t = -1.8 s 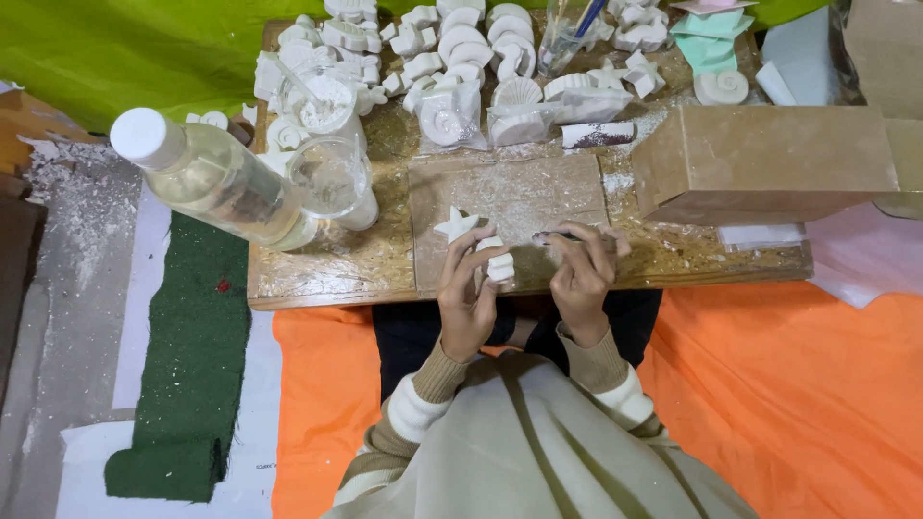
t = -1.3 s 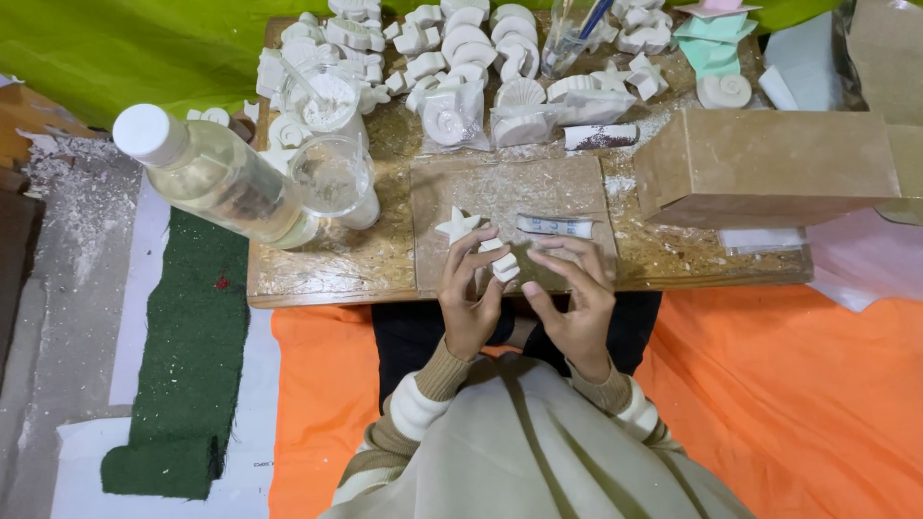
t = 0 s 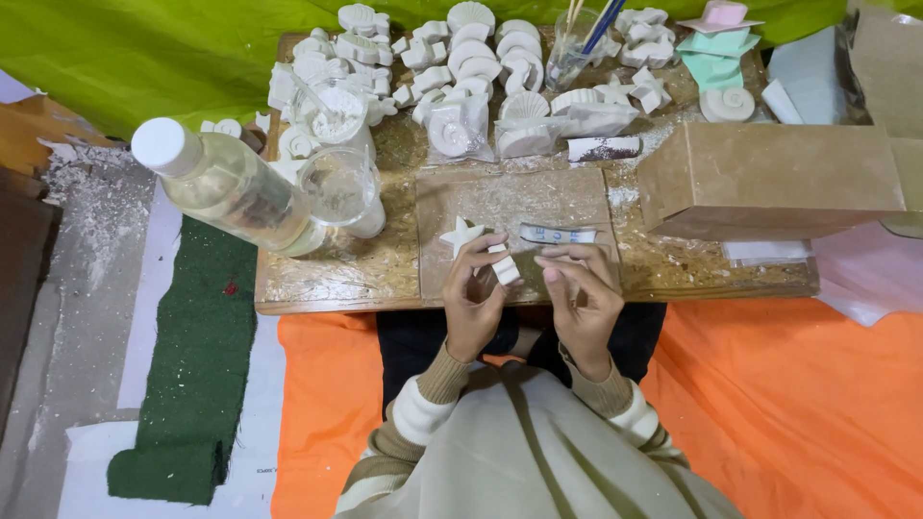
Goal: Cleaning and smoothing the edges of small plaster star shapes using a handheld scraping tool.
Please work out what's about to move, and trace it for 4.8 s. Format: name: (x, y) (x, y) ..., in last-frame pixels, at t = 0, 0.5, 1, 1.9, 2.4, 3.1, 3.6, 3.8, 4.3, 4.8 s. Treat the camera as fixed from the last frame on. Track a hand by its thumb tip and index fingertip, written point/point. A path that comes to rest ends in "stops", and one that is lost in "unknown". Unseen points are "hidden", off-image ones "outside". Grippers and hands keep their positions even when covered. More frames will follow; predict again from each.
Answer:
white plaster fish shape: (503, 265) (504, 265) (495, 256) (494, 258) (517, 252) (528, 251) (537, 257) (525, 255) (492, 246) (497, 250)
gray-blue rolled sandpaper tool: (558, 235) (558, 235) (558, 235) (558, 235) (558, 235) (558, 235) (558, 235) (558, 235) (544, 230) (544, 268)
left hand: (519, 270)/(509, 252) (512, 264)/(509, 252) (507, 263)/(497, 243) (500, 270)/(470, 214) (514, 272)/(494, 233) (516, 267)/(505, 228) (538, 285)/(495, 210) (528, 268)/(515, 231) (484, 248)/(478, 210) (500, 258)/(477, 213)
right hand: (546, 264)/(533, 260) (534, 263)/(534, 266) (578, 229)/(574, 227) (551, 242)/(553, 249) (540, 248)/(544, 229) (543, 254)/(561, 238) (550, 263)/(569, 245) (537, 261)/(556, 252) (542, 246)/(531, 233) (542, 275)/(542, 272)

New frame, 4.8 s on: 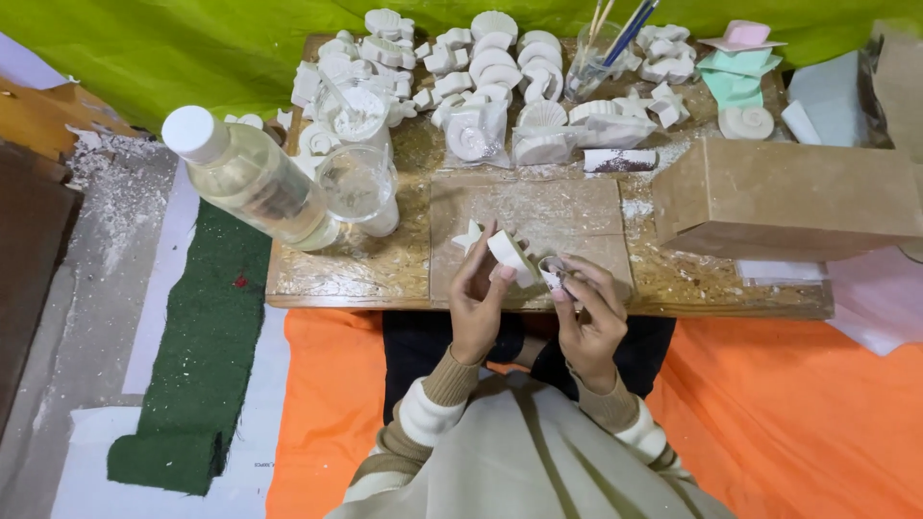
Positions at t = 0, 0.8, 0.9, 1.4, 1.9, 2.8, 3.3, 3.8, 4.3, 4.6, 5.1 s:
white plaster fish shape: (511, 258) (521, 267) (522, 269) (516, 262) (523, 270) (525, 270) (524, 269) (516, 269) (514, 271) (499, 260) (502, 258)
gray-blue rolled sandpaper tool: (557, 278) (554, 282) (555, 282) (549, 280) (554, 281) (556, 277) (552, 277) (546, 286) (543, 285) (534, 288) (556, 249)
left hand: (513, 267)/(493, 220) (525, 273)/(500, 229) (529, 276)/(503, 232) (524, 272)/(496, 227) (532, 280)/(508, 235) (532, 278)/(513, 233) (528, 280)/(513, 235) (521, 275)/(504, 230) (520, 279)/(503, 235) (502, 265)/(484, 224) (505, 260)/(491, 219)
right hand: (554, 285)/(554, 282) (553, 286)/(550, 282) (548, 287)/(546, 284) (546, 287)/(541, 282) (546, 288)/(542, 283) (545, 286)/(542, 277) (540, 288)/(537, 279) (534, 300)/(533, 290) (529, 298)/(529, 289) (524, 300)/(521, 290) (545, 254)/(559, 218)

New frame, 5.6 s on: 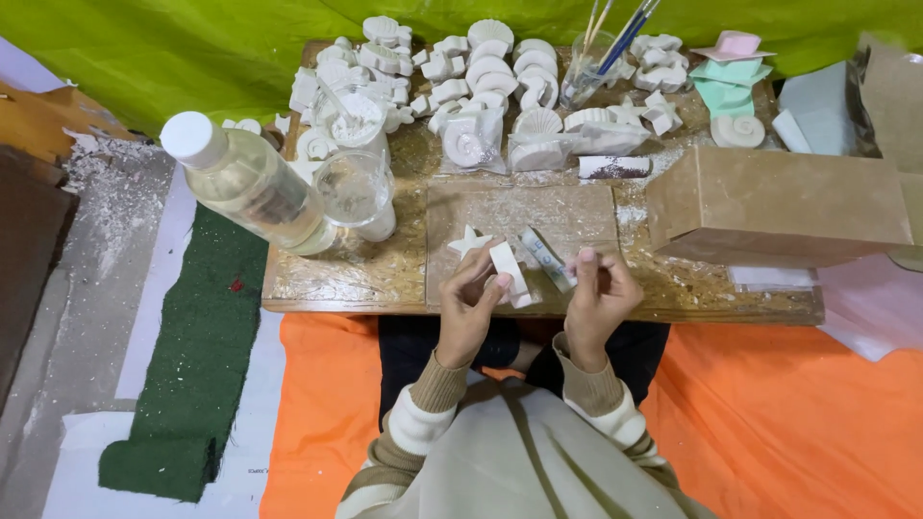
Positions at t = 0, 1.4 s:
white plaster fish shape: (509, 272) (490, 262)
left hand: (512, 275)/(500, 237) (493, 267)/(464, 227)
right hand: (582, 241)/(569, 268) (534, 253)/(531, 242)

